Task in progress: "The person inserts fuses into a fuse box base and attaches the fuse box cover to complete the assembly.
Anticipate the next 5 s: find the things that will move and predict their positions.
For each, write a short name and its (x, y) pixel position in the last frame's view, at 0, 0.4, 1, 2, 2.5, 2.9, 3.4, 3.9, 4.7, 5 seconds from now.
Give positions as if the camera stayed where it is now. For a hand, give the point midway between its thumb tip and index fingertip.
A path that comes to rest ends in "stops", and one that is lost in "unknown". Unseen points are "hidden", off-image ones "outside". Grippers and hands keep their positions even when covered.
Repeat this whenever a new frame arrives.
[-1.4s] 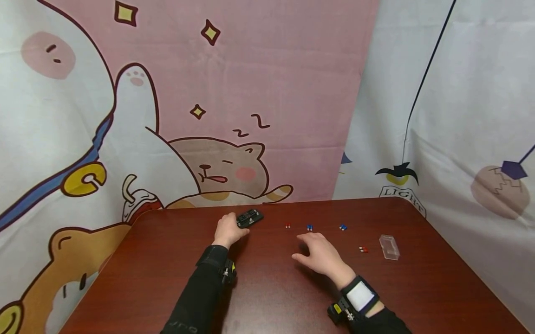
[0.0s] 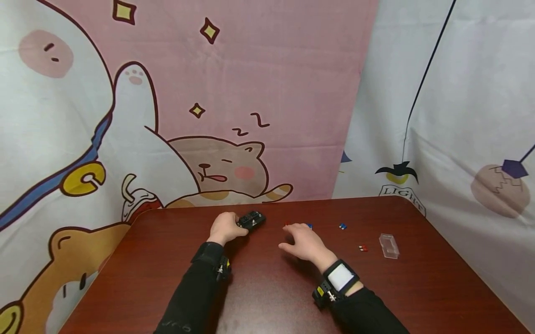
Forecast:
black fuse box base: (251, 221) (262, 227) (279, 246) (288, 259) stops
left hand: (241, 230) (251, 234) (267, 252) (276, 264) stops
right hand: (280, 239) (282, 236) (289, 247) (300, 264) (300, 264) (299, 264) (308, 255) (344, 245) (370, 247) (370, 250)

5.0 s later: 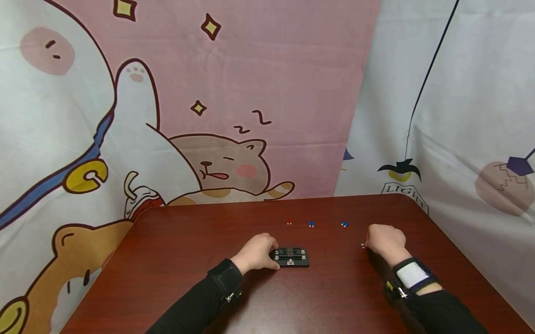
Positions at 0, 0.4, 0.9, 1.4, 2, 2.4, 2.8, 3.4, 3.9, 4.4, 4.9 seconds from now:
red blade fuse: (364, 245) (364, 246) (363, 246) (363, 246) (362, 246) (358, 243) (339, 242) (304, 243) (288, 242) (283, 244) (282, 246)
right hand: (372, 248) (370, 248) (370, 247) (371, 247) (370, 248) (362, 246) (342, 243) (305, 244) (289, 246) (283, 247) (282, 247)

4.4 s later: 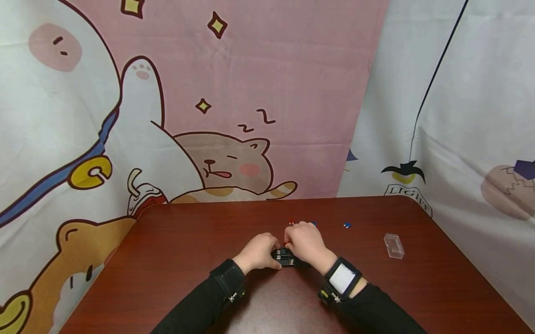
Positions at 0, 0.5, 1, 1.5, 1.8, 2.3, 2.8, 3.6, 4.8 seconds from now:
right hand: (285, 247) (285, 247) (284, 247) (284, 249) (284, 249) (284, 249) (284, 250) (299, 239) (344, 224)

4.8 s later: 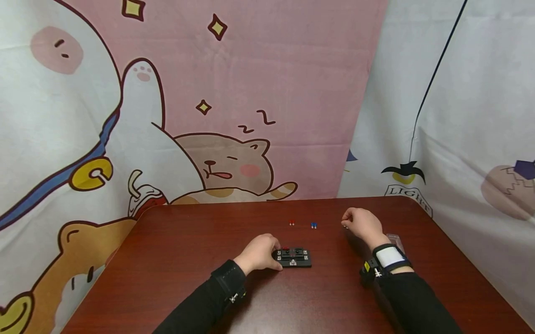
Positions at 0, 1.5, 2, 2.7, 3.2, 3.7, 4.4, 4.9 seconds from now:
blue blade fuse: hidden (347, 225) (346, 225) (346, 226) (347, 226) (347, 225) (328, 229) (317, 235)
right hand: (345, 224) (352, 228) (351, 229) (353, 231) (353, 232) (352, 231) (331, 231) (319, 235)

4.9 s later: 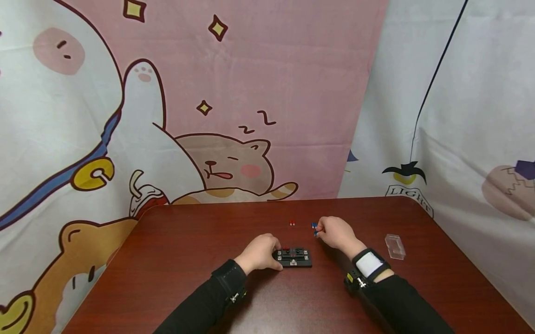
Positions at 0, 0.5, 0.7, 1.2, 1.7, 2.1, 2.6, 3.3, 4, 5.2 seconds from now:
blue blade fuse: (317, 235) (306, 239) (302, 239) (295, 245) hidden hidden hidden hidden hidden (286, 254)
right hand: (319, 235) (307, 241) (304, 242) (296, 247) (288, 252) (287, 252) (287, 253) (286, 255) (286, 256) (293, 248)

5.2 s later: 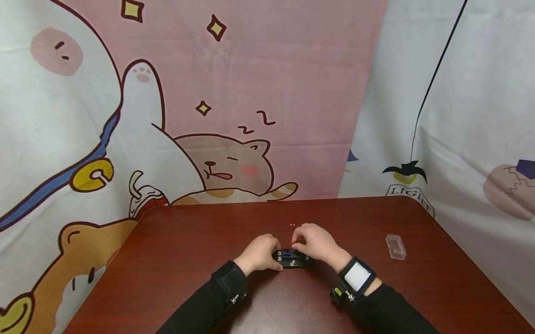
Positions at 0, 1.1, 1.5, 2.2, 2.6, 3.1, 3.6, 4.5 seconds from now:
right hand: (293, 248) (313, 237) (317, 230) stops

